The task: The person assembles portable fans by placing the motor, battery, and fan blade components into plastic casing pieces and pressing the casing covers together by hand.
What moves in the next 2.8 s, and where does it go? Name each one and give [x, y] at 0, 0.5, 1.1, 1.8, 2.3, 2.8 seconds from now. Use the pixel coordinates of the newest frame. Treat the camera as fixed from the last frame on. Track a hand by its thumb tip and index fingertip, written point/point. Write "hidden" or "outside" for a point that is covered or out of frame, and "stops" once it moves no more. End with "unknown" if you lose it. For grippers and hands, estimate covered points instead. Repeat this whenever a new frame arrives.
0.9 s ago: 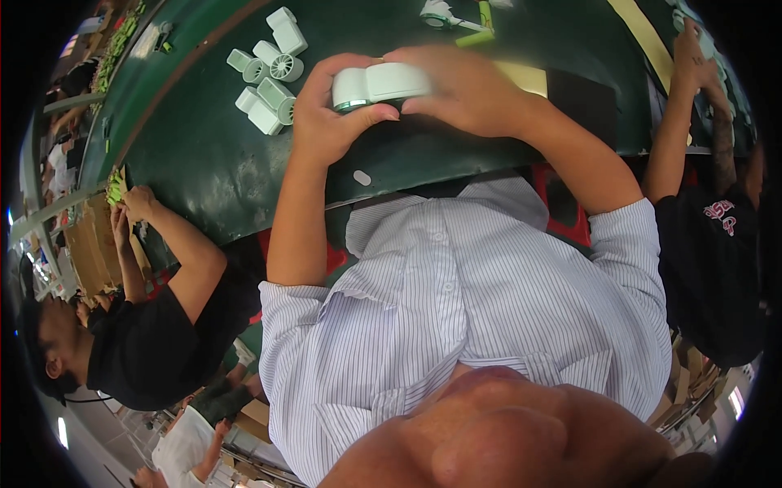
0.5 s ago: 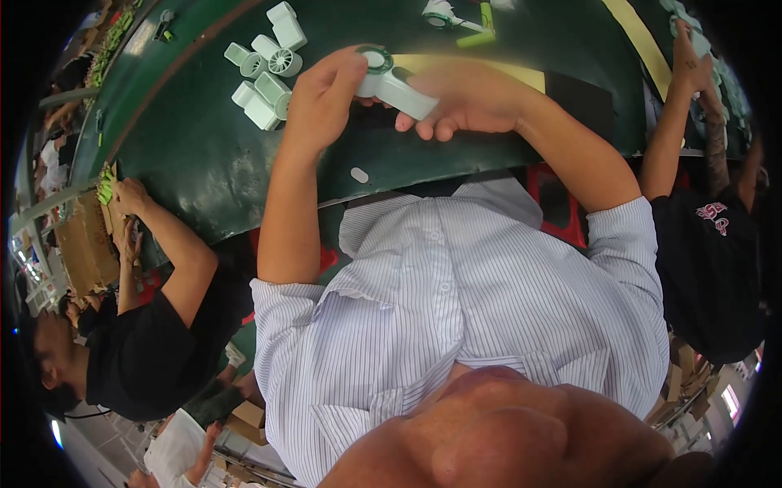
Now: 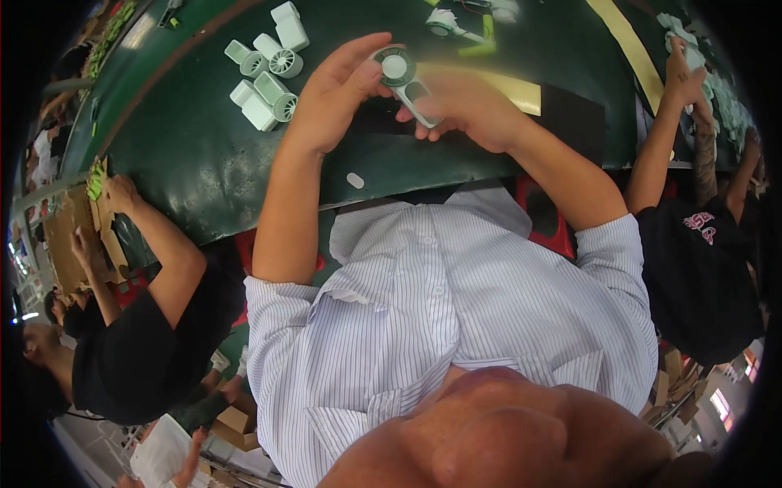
mint green portable fan: [406, 83] [401, 84] [562, 116] [604, 152] [374, 25] outside
left hand: [372, 57]/[390, 40] [361, 55]/[387, 42] [321, 58]/[381, 19] [318, 66]/[363, 46] [292, 22]/[328, 13] [335, 43]/[352, 30]
right hand: [420, 101]/[400, 99] [412, 108]/[402, 94] [516, 203]/[500, 112] [499, 215]/[499, 71] [404, 2]/[360, 36] outside

